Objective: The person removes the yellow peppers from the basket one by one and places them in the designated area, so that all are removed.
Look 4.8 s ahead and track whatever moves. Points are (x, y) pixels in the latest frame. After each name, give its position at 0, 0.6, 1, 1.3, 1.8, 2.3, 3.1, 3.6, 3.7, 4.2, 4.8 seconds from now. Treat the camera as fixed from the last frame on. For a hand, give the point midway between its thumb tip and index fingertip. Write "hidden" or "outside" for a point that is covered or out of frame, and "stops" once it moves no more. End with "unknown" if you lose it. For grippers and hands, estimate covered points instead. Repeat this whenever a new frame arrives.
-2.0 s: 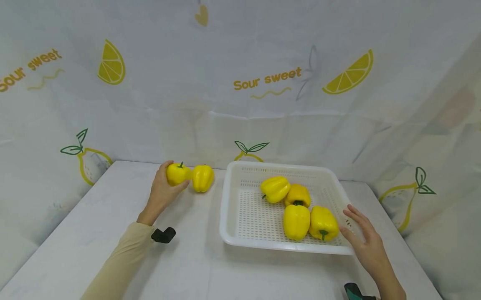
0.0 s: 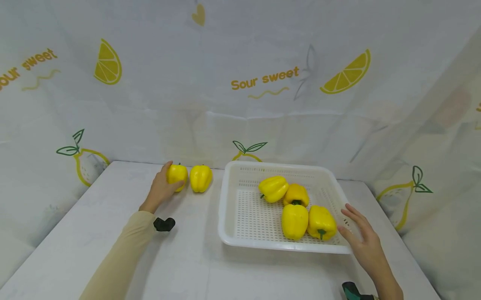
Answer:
left hand: (180, 172) (181, 170) (182, 172) (181, 173) (181, 174) (180, 175) (178, 175) (180, 173) (181, 173) (189, 172) (201, 174)

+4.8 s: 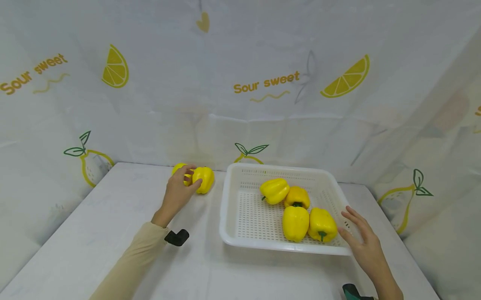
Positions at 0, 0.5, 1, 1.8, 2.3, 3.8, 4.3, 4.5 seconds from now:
left hand: (204, 175) (217, 179) (230, 182) (252, 187) (257, 189) (287, 200) (292, 205) (296, 209)

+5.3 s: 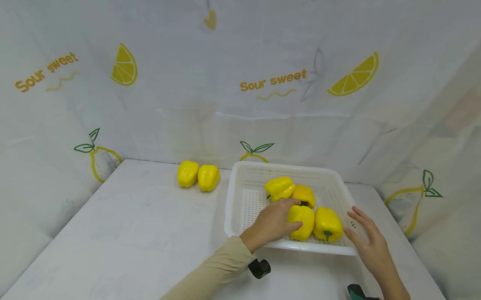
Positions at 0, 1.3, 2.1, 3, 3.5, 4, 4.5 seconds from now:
yellow bell pepper: (301, 223) (302, 223) (302, 226) (305, 228) (304, 228) (301, 227) (292, 224)
left hand: (308, 215) (317, 216) (312, 223) (313, 226) (314, 232) (311, 229) (300, 225)

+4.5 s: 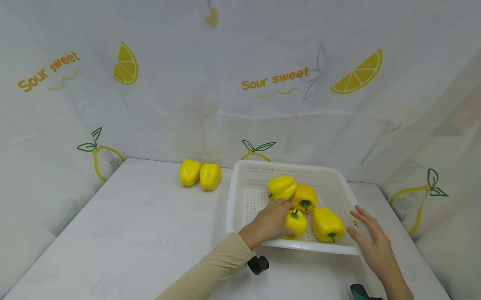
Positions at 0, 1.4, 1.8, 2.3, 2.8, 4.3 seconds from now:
yellow bell pepper: (294, 223) (287, 207) (280, 204) (272, 196) (255, 188) (210, 175)
left hand: (302, 224) (295, 205) (288, 201) (280, 195) (263, 184) (218, 170)

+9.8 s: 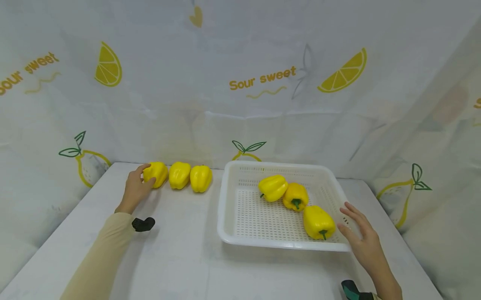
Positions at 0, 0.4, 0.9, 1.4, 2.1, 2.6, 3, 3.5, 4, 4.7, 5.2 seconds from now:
left hand: (156, 172) (156, 171) (162, 168) (175, 165) (191, 164) (206, 160) (216, 157) (230, 156) (244, 160) (257, 165) (267, 172)

